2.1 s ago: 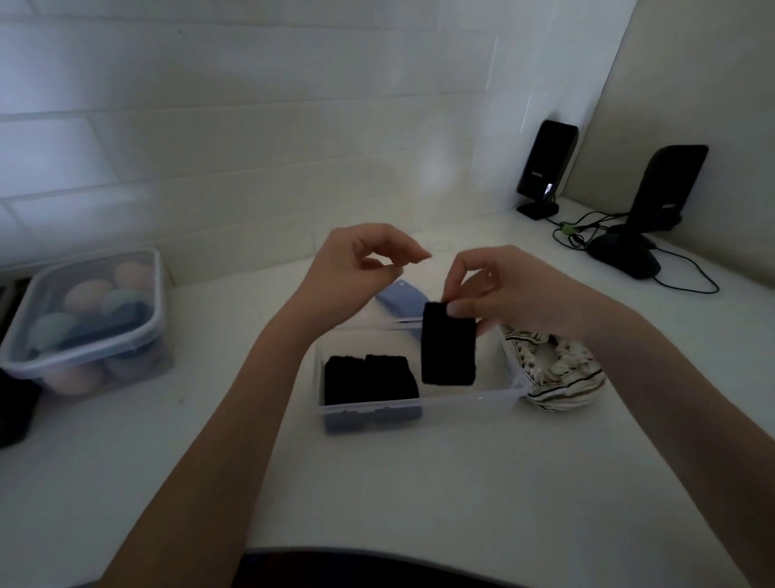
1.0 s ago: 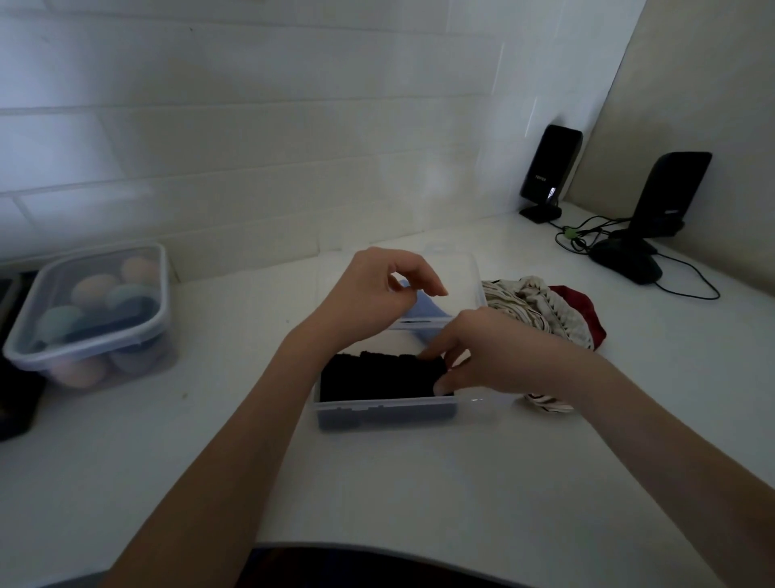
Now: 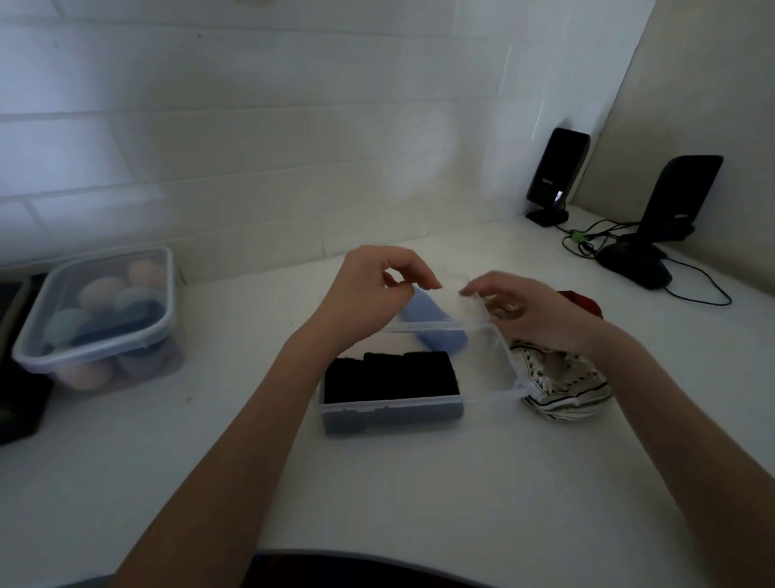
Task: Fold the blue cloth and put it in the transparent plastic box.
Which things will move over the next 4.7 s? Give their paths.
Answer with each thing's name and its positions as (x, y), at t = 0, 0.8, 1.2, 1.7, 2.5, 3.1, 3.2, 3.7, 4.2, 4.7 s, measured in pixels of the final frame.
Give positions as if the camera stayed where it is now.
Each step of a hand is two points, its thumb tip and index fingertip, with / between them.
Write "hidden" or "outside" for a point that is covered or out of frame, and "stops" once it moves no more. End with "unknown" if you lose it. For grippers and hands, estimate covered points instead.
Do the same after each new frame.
blue cloth band: (430, 319) (494, 293) (568, 247) (524, 278) (483, 292) (495, 273) (485, 299) (470, 299) (463, 297) (469, 291)
transparent plastic box with hinged lid: (420, 381) (426, 394) (440, 401) stops
left hand: (398, 287)/(440, 284) (397, 286)/(440, 279) (411, 289)/(443, 289) (489, 335)/(491, 289) (460, 276)/(481, 274) (478, 299)/(474, 299) (472, 288)/(482, 291) (446, 274)/(480, 276) (469, 311)/(473, 276) (469, 326)/(458, 304)
right hand: (484, 326)/(464, 299) (512, 271)/(507, 273) (596, 224)/(583, 217) (532, 225)/(530, 220) (465, 282)/(454, 247) (472, 282)/(470, 256) (468, 278)/(451, 258) (474, 293)/(447, 263) (466, 287)/(455, 244) (467, 287)/(458, 270)

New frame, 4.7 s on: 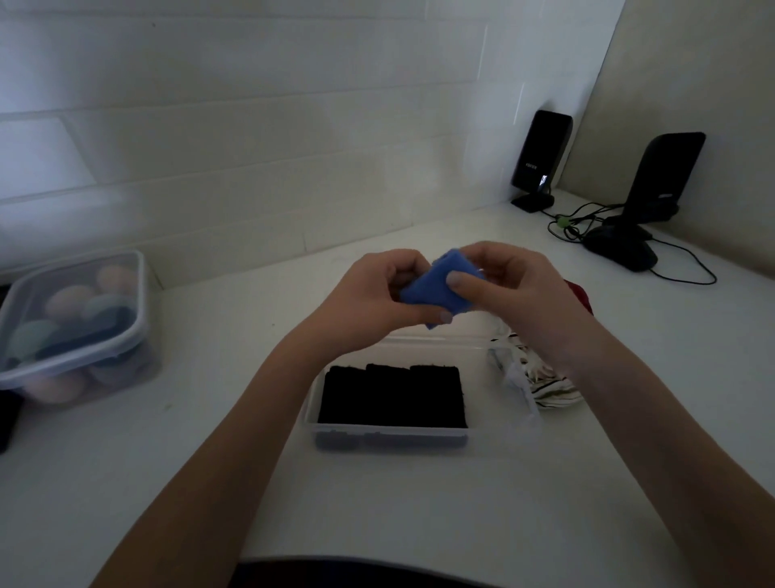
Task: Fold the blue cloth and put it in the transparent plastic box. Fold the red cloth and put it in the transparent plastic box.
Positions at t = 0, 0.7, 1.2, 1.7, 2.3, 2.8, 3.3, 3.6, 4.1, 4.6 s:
blue cloth band: (440, 285) (484, 381) (483, 402) (485, 402) (451, 362) stops
red cloth scrunchie: (579, 297) (579, 297) (579, 297) (579, 297) (579, 297) (548, 287) (562, 242) (419, 253) (371, 237) (385, 236)
left hand: (449, 319)/(436, 298) (447, 345)/(456, 321) (448, 334)/(456, 327) (450, 334)/(459, 329) (438, 344)/(453, 331) (407, 327)/(421, 315) (414, 297)/(423, 280) (421, 269)/(410, 227) (343, 219)/(344, 187) (388, 256)/(384, 211)
right hand: (444, 279)/(435, 262) (492, 400)/(471, 376) (475, 409)/(464, 397) (466, 392)/(456, 371) (530, 283)/(514, 273) (556, 280)/(547, 291) (582, 225)/(584, 225) (452, 224)/(454, 218) (394, 252)/(401, 233) (397, 237)/(408, 190)

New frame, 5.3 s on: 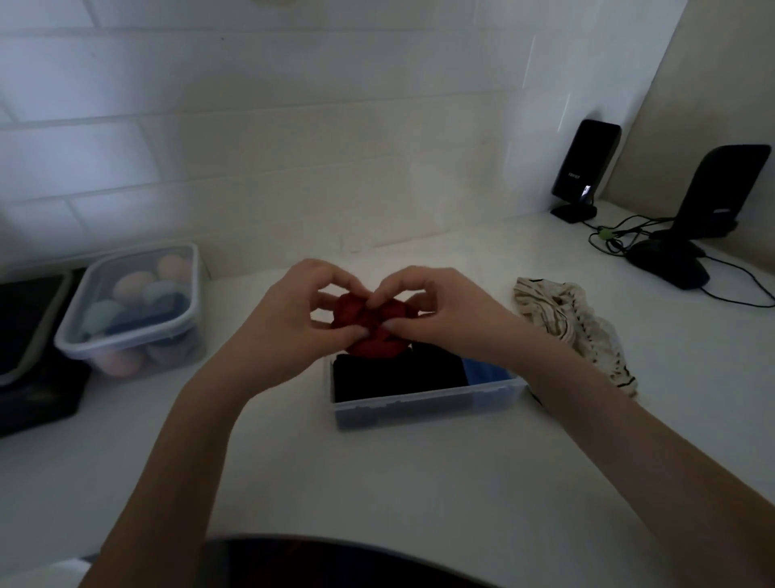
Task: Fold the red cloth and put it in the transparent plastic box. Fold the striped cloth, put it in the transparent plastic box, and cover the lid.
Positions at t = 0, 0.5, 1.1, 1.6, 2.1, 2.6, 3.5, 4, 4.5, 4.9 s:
red cloth scrunchie: (373, 326) (370, 368) (374, 372) (379, 368) (380, 350) stops
striped cloth headband: (574, 332) (574, 332) (574, 332) (574, 332) (574, 332) (572, 353) (522, 276) (462, 238) (427, 237) (436, 249)
left hand: (369, 331)/(371, 294) (368, 375)/(378, 333) (379, 367)/(367, 357) (378, 362)/(366, 356) (361, 374)/(374, 323) (358, 339)/(387, 325) (441, 307)/(439, 232) (412, 208)/(441, 222) (405, 190)/(397, 165) (426, 238)/(407, 177)
right hand: (385, 324)/(370, 305) (382, 375)/(363, 345) (361, 384)/(371, 353) (373, 397)/(367, 354) (448, 302)/(439, 269) (525, 319)/(528, 282) (531, 252)/(499, 214) (519, 233)/(501, 201) (439, 236)/(429, 216) (430, 266)/(417, 171)

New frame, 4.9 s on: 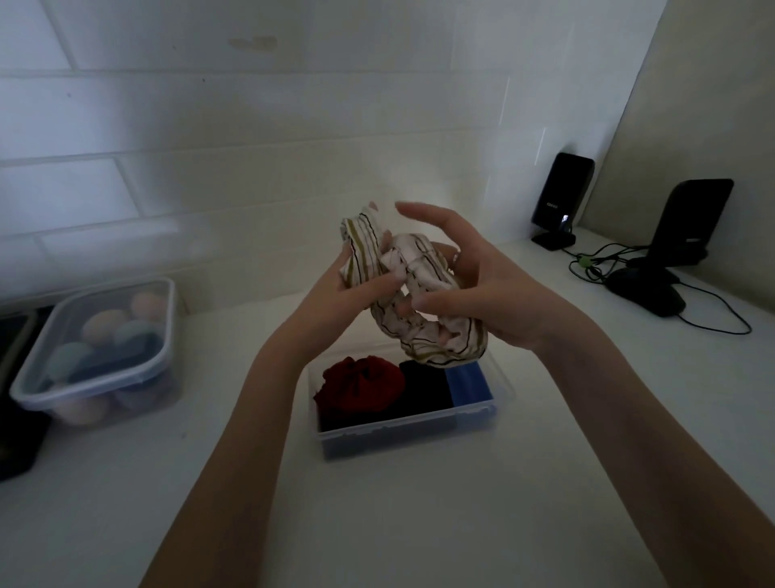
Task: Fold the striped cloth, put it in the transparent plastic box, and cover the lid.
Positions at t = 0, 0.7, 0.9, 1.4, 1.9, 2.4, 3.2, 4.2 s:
striped cloth headband: (414, 293) (415, 293) (404, 299) (401, 287) (408, 270) (428, 316) (439, 379) (432, 392)
left hand: (407, 277)/(387, 215) (407, 313)/(413, 300) (396, 316)/(405, 296) (364, 256)/(407, 260) (367, 271)/(378, 252) (409, 344)/(433, 288) (414, 391)/(417, 344) (413, 391)/(413, 356)
right hand: (410, 308)/(395, 212) (432, 255)/(433, 215) (410, 273)/(408, 254) (429, 258)/(410, 258) (435, 250)/(441, 226) (458, 305)/(436, 279) (457, 375)/(425, 331) (462, 399)/(447, 371)

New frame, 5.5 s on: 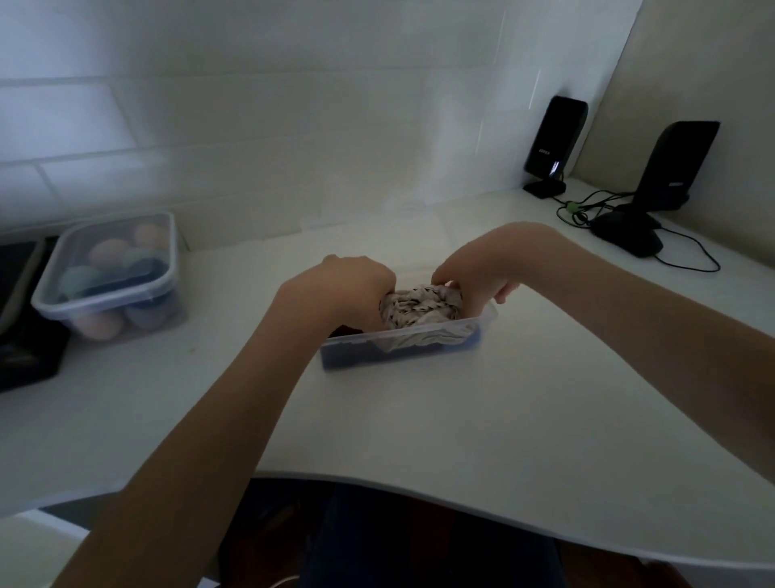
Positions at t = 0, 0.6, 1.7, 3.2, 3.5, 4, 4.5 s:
left hand: (395, 336)/(385, 300) (388, 322)/(385, 303) (349, 324)/(361, 294) (399, 320)/(398, 290) (364, 249)/(356, 242) (330, 244)/(309, 251) (280, 228)/(325, 264)
right hand: (463, 317)/(442, 292) (461, 316)/(436, 286) (393, 323)/(372, 302) (465, 297)/(461, 300) (471, 276)/(451, 258) (456, 266)/(450, 255) (486, 235)/(450, 255)

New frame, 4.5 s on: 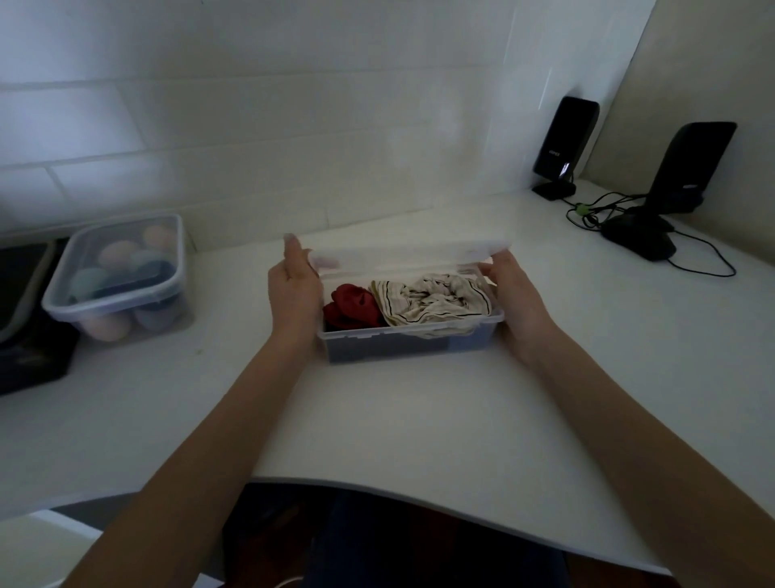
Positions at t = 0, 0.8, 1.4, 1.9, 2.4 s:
striped cloth headband: (434, 302) (434, 302) (434, 302) (362, 270) hidden
transparent plastic box with hinged lid: (411, 315) (407, 314) (407, 310) (363, 277) (272, 242)
left hand: (287, 231)/(331, 267) (366, 291)/(369, 270) (402, 353)/(372, 266) (344, 324)/(339, 262) (283, 258)/(260, 219)
right hand: (494, 239)/(457, 259) (462, 268)/(459, 258) (425, 341)/(423, 260) (379, 282)/(369, 246) (288, 237)/(277, 215)

